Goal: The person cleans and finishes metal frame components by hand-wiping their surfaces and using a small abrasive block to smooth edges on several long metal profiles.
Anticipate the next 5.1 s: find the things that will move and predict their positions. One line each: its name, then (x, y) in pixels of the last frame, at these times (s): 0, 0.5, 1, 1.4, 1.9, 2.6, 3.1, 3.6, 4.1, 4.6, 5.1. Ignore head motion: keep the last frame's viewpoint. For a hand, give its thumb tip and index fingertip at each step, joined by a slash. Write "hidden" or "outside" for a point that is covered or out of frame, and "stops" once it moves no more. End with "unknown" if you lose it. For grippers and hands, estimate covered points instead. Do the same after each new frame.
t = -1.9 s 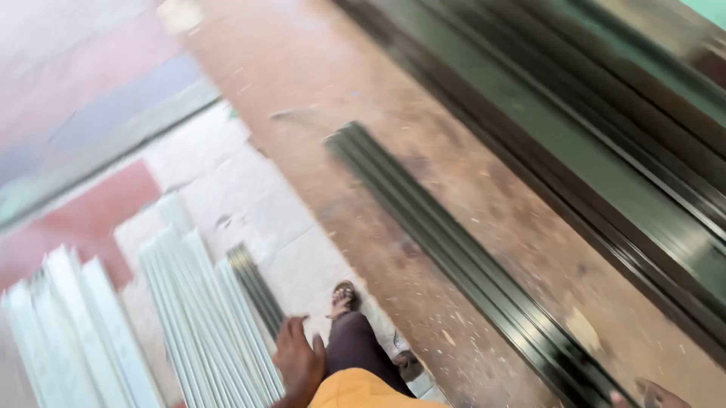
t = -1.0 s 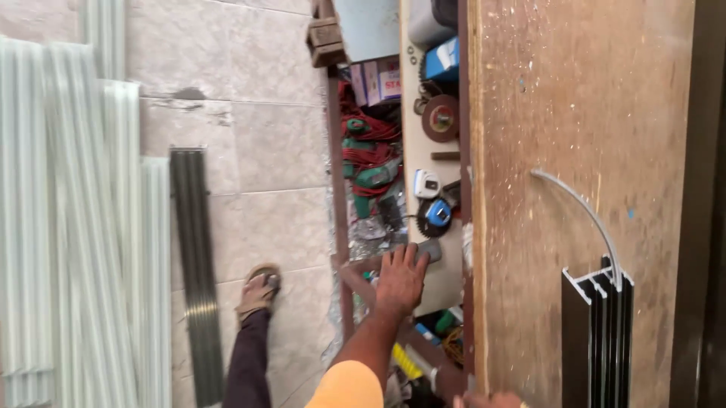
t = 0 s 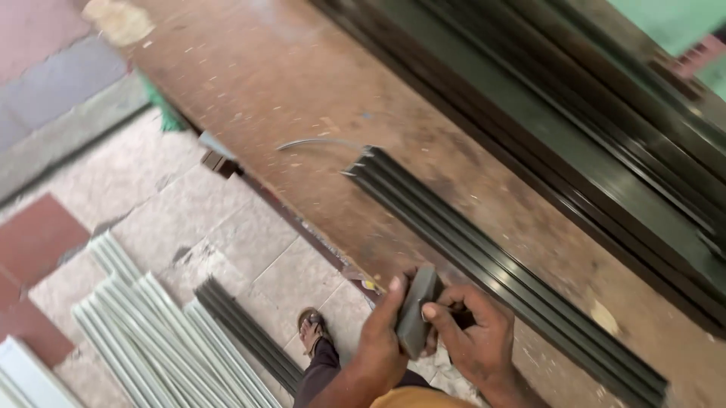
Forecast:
gray abrasive block: (416, 311) (568, 349) (567, 313) (546, 289) (550, 265) (554, 281) (570, 293) (566, 283) (551, 299) (551, 282) (546, 312)
small flat metal blade: (445, 306) (603, 329) (587, 328) (579, 301) (610, 274) (582, 291) (606, 290) (587, 293) (581, 304) (587, 283) (566, 290)
left hand: (395, 283)/(430, 277) (548, 297)/(582, 304) (547, 251)/(581, 280) (539, 232)/(561, 262) (536, 207)/(565, 237) (560, 241)/(577, 247) (568, 238)/(606, 255) (565, 237)/(605, 253) (552, 237)/(577, 257) (545, 241)/(566, 264) (549, 250)/(578, 270)
right hand: (429, 307)/(435, 307) (581, 331)/(589, 342) (595, 298)/(603, 317) (600, 273)/(607, 294) (621, 277)/(627, 274) (578, 298)/(588, 289) (585, 282)/(600, 271) (581, 285)/(587, 279) (581, 289)/(582, 289) (573, 283)/(568, 287) (570, 292)/(580, 301)

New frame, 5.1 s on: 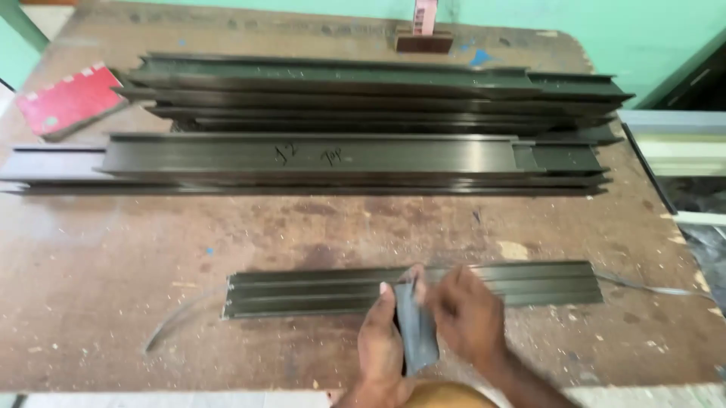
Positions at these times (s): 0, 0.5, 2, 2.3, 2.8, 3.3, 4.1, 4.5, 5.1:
gray abrasive block: (415, 326) (410, 318) (406, 330) (404, 311) (402, 313) (403, 313) (397, 305) (397, 304) (404, 314)
small flat metal blade: (422, 287) hidden (463, 231) (431, 276) (432, 276) (418, 281) (411, 281) (416, 296) (423, 319)
left hand: (380, 276)/(415, 266) (382, 275)/(419, 281) (378, 277)/(424, 273) (404, 274)/(414, 258) (394, 277)/(412, 260) (382, 274)/(410, 265) (378, 270)/(396, 266) (377, 267)/(401, 263) (389, 269)/(408, 269)
right hand: (424, 287)/(438, 286) (424, 287)/(433, 289) (448, 251)/(460, 254) (433, 281)/(435, 277) (429, 286)/(428, 275) (419, 290)/(417, 275) (411, 311)/(409, 307) (422, 306)/(415, 299) (416, 288)/(417, 287)

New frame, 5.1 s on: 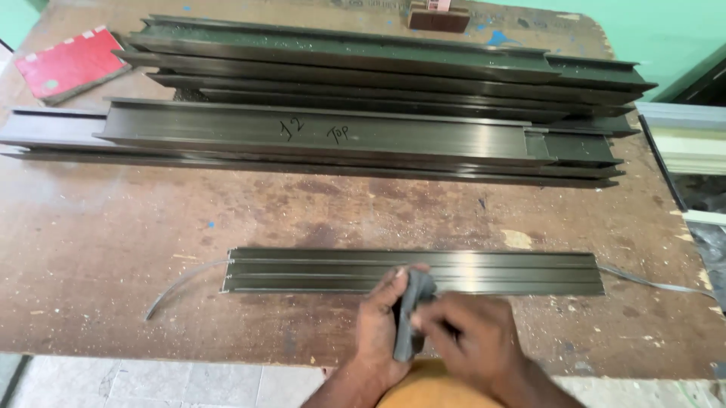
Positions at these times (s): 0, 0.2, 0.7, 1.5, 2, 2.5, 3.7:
gray abrasive block: (413, 314) (409, 313) (409, 309) (401, 297) (402, 301) (403, 302) (392, 308)
small flat metal blade: (433, 320) (437, 330) (435, 315) (425, 274) (429, 287) (439, 278) (461, 290)
left hand: (400, 267)/(419, 269) (401, 270)/(421, 265) (398, 262)/(416, 261) (383, 256)/(405, 259) (387, 258)/(406, 256) (386, 260)/(404, 258) (371, 271)/(398, 262)
right hand: (427, 288)/(428, 287) (426, 293)/(432, 291) (434, 285)/(442, 294) (432, 280)/(429, 270) (427, 310)/(417, 306) (436, 306)/(429, 305) (472, 273)/(455, 254)

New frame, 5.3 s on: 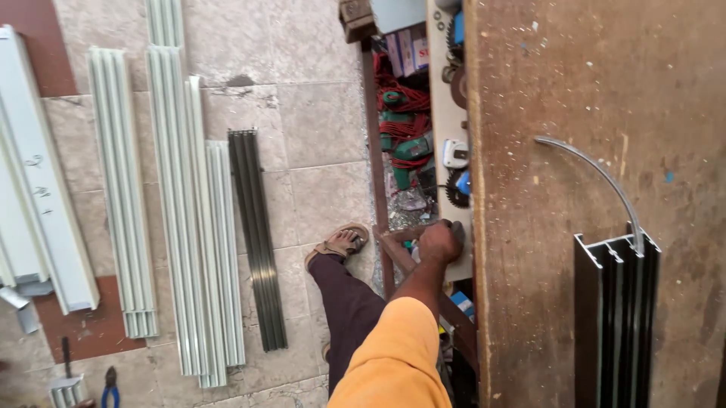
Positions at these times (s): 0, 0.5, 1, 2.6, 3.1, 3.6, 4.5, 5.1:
short dark grooved metal profile: (615, 340) (615, 340) (615, 340) outside outside outside outside outside
thin gray sealing strip: (636, 236) (636, 236) (636, 236) hidden hidden outside outside outside
left hand: (457, 235)/(447, 227) (425, 269)/(417, 254) outside outside outside outside outside outside

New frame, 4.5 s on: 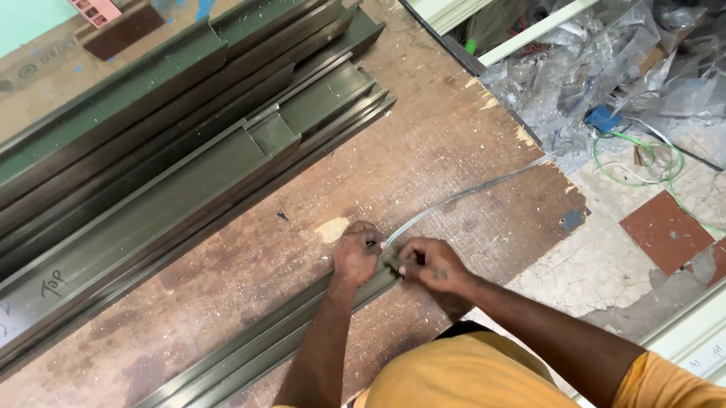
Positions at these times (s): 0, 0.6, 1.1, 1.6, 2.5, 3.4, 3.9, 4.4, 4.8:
small flat metal blade: (404, 261) (402, 249) (393, 234) (385, 235) (565, 162) hidden hidden hidden (426, 250)
short dark grooved metal profile: (255, 349) (248, 354) (231, 368) (222, 377) (396, 264) (245, 366) (241, 364) (261, 345) (206, 384)
thin gray sealing strip: (397, 233) (387, 218) (380, 250) (367, 251) (212, 349) (385, 247) (392, 244) (402, 240) (413, 234)
left hand: (381, 246)/(381, 241) (372, 239)/(372, 234) (364, 258)/(363, 250) (352, 266)/(348, 263) (132, 388)/outside (345, 295)/(332, 285) (345, 288)/(328, 282) (365, 285)/(337, 283) (397, 257)/(390, 251)
right hand: (399, 261)/(403, 256) (394, 263)/(396, 250) (387, 249)/(391, 244) (379, 242)/(381, 237) (564, 177)/(538, 142) (445, 201)/(437, 185) unknown

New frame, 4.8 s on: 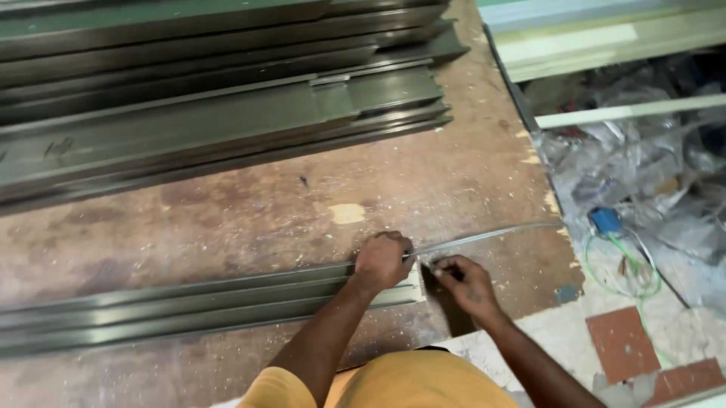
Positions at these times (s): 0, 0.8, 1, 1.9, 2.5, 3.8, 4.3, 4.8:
small flat metal blade: (437, 267) (436, 257) (424, 257) (431, 267) (409, 281) (396, 266) hidden hidden
short dark grooved metal profile: (198, 308) (217, 307) (218, 307) (216, 304) (202, 305) (188, 324) (203, 320) (217, 311)
thin gray sealing strip: (437, 247) (433, 233) (432, 231) (415, 272) (452, 254) (363, 270) hidden hidden
left hand: (412, 262)/(407, 255) (416, 253)/(412, 251) (414, 251)/(410, 249) (390, 282)/(389, 280) (373, 281)/(367, 282) (334, 293)/(324, 280) (345, 293)/(334, 278) (354, 293)/(338, 273)
right hand: (438, 274)/(439, 265) (434, 260)/(433, 256) (420, 261)/(420, 258) (421, 273)/(423, 268) (399, 302)/(402, 244) (407, 274)/(398, 255) unknown

